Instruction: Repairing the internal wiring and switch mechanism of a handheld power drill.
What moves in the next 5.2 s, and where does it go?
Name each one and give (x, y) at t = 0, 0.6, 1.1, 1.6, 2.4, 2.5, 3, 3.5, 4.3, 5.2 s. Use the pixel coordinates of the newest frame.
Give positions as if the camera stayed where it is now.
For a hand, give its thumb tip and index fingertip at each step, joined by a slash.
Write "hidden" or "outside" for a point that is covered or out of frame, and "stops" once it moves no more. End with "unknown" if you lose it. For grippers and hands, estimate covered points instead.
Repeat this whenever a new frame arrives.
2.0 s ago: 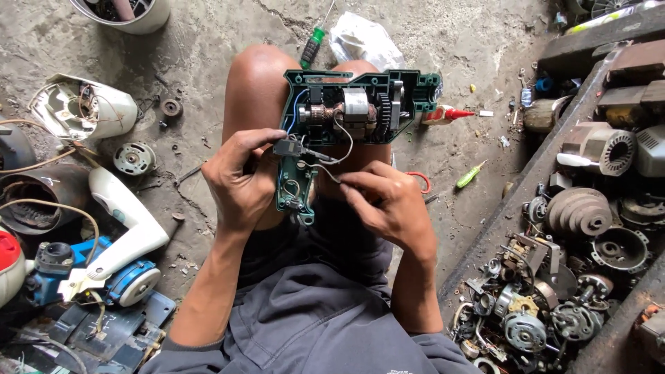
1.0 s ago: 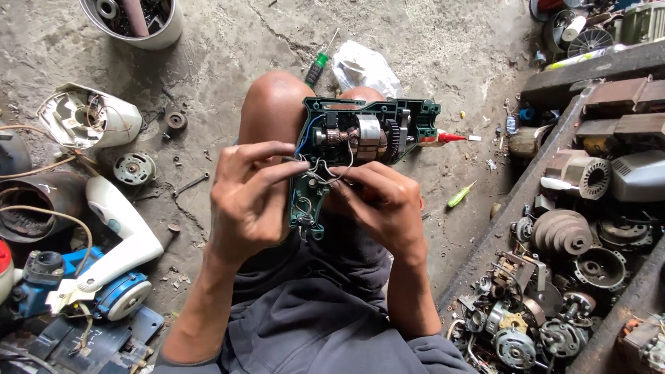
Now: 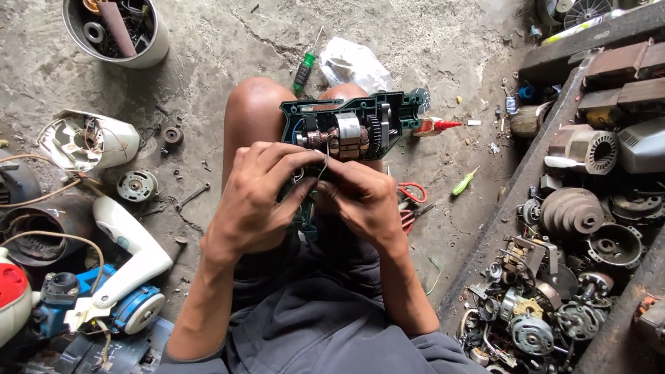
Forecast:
opened green power drill with exposed motor and wiring: (343, 135) (348, 134) (393, 102) (354, 120) (323, 152) (322, 148) (329, 145) (342, 136) (340, 136) (336, 134)
left hand: (315, 178)/(322, 154) (312, 174)/(308, 155) (354, 153)/(352, 129) (321, 173)/(314, 152) (291, 177)/(286, 164) (288, 178)/(285, 163) (299, 184)/(289, 172) (298, 185)/(296, 173) (302, 168)/(299, 165) (300, 170)/(291, 164)
right hand: (317, 183)/(314, 161) (337, 187)/(337, 158) (381, 166)/(373, 134) (356, 180)/(349, 154) (318, 152)/(304, 136) (318, 152)/(301, 142) (307, 172)/(305, 156) (327, 177)/(328, 168) (313, 169)/(313, 167) (309, 173)/(308, 168)

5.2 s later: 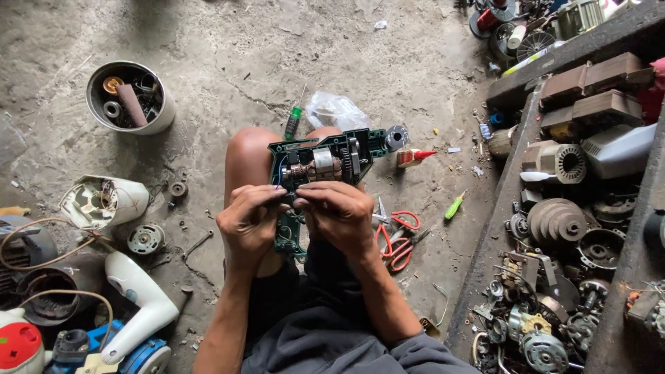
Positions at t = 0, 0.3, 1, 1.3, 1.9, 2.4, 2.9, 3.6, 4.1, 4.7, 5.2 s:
left hand: (292, 200)/(284, 195) (298, 204)/(288, 196) (291, 209)/(286, 207) (289, 214)/(285, 205) (284, 204)/(284, 200) (286, 202)/(286, 195) (285, 202)/(278, 188) (289, 202)/(286, 188) (286, 200)/(284, 188) (294, 197)/(293, 184) (295, 194)/(291, 181)
right hand: (300, 201)/(298, 195) (289, 209)/(300, 188) (303, 217)/(302, 204) (294, 214)/(297, 206) (299, 200)/(297, 190) (314, 197)/(294, 185) (303, 191)/(294, 186) (298, 196)/(293, 181) (296, 201)/(296, 181) (308, 179)/(310, 177) (314, 175)/(317, 180)

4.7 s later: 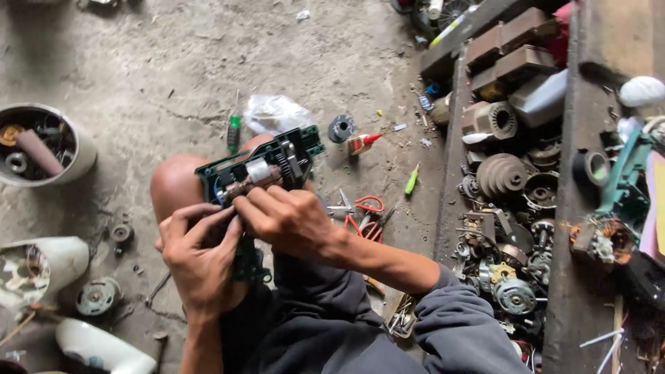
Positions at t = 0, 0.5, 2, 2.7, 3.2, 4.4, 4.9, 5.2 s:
black switch with orange trigger: hidden hidden hidden (326, 225) (278, 252) hidden hidden hidden
left hand: (238, 224)/(233, 211) (240, 220)/(232, 207) (226, 220)/(226, 210) (233, 216)/(183, 159) (254, 212)/(235, 159) (231, 239)/(223, 231) (224, 230)/(221, 223) (227, 231)/(219, 220)
right hand: (246, 205)/(246, 203) (252, 198)/(256, 203) (245, 213)/(248, 215) (307, 222)/(299, 214) (253, 255)/(264, 254) (256, 228)/(256, 227) (279, 216)/(272, 218) (277, 214)/(273, 207)

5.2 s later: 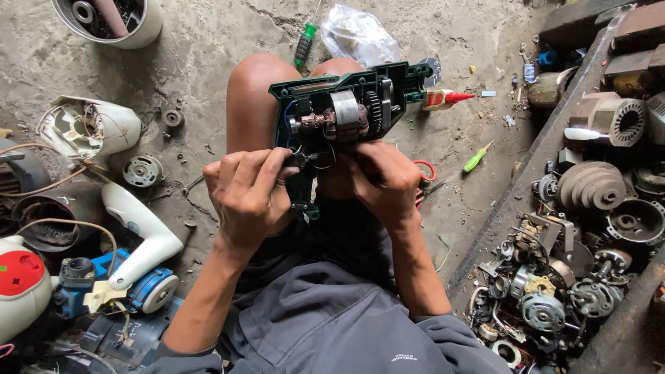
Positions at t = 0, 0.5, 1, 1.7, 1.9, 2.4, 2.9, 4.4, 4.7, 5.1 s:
black switch with orange trigger: hidden hidden hidden hidden hidden hidden (379, 173) hidden (371, 170) (362, 186)
left hand: (298, 164)/(291, 148) (304, 158)/(293, 143) (297, 164)/(287, 151) (296, 168)/(254, 133) (304, 174)/(272, 156) (303, 169)/(291, 137) (286, 156)/(285, 127) (288, 156)/(290, 131) (284, 155)/(285, 127) (297, 158)/(289, 127)
right hand: (351, 158)/(351, 149) (336, 164)/(345, 155) (321, 164)/(316, 158) (319, 159)/(314, 162) (318, 162)/(314, 164) (324, 167)/(325, 166) (346, 164)/(353, 155) (333, 169)/(338, 168) (344, 157)/(349, 160) (359, 201)/(374, 171)

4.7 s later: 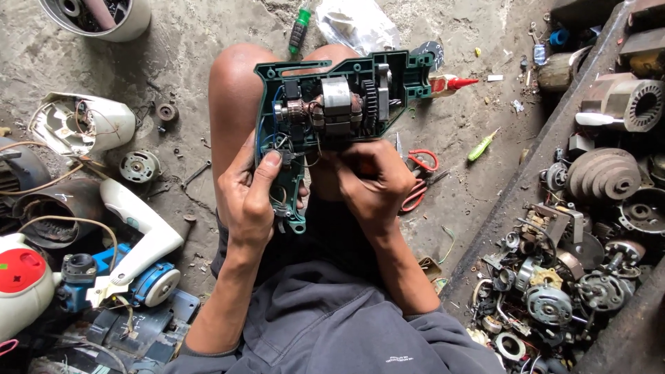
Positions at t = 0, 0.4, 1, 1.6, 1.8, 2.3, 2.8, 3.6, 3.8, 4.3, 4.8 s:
opened green power drill with exposed motor and wiring: (329, 109) (333, 106) (338, 109) (331, 110) (329, 109) (327, 112) (308, 110) (334, 118) (333, 116) (336, 114) (339, 114)
black switch with orange trigger: (366, 167) (357, 184) (302, 190) (296, 182) (295, 181) (288, 173) (268, 171) (299, 186) (300, 187) (307, 188) (311, 184)
left hand: (270, 153)/(272, 122) (286, 156)/(277, 121) (278, 160)/(275, 126) (273, 170)/(277, 128) (277, 162)/(274, 122) (268, 155)/(277, 129) (252, 152)/(278, 138) (284, 213)/(281, 149) (275, 198)/(278, 151) (279, 178)/(273, 152) (287, 170)/(282, 157)
right hand: (338, 153)/(342, 156) (353, 200)/(369, 168) (295, 210)/(310, 169) (299, 201)/(315, 160) (293, 199)/(307, 162) (316, 196)/(339, 168) (317, 183)/(326, 162) (318, 190)/(327, 164) (320, 192)/(330, 164) (328, 199)/(349, 167) (335, 182)/(357, 154)

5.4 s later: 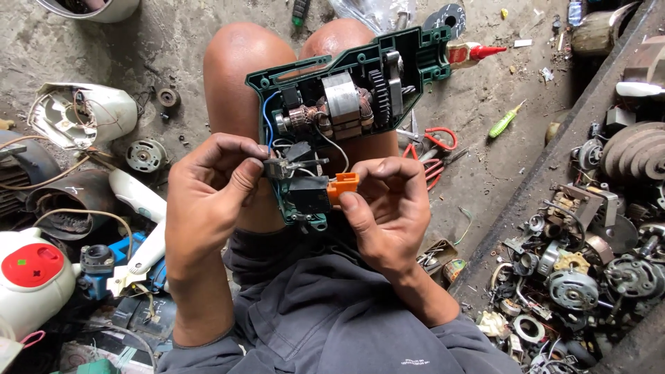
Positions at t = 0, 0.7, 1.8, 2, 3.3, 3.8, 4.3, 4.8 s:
opened green power drill with exposed motor and wiring: (334, 108) (331, 111) (327, 115) (324, 116) (313, 120) (309, 126) stops
black switch with orange trigger: (319, 192) (301, 189) (308, 204) (291, 213) (310, 163) (295, 224) (275, 185) (285, 184)
left hand: (261, 165)/(261, 156) (272, 178)/(266, 166) (237, 142)/(248, 138) (234, 139)/(248, 134) (256, 167)/(239, 113) (256, 169)/(250, 121) (248, 166)/(265, 138) (256, 176)/(259, 149)
right hand: (345, 201)/(379, 174) (321, 194)/(338, 160) (323, 211)/(330, 204) (313, 220)/(321, 210) (327, 174)/(346, 148) (315, 237)/(319, 209) (283, 190)/(287, 158) (296, 189)/(308, 149)

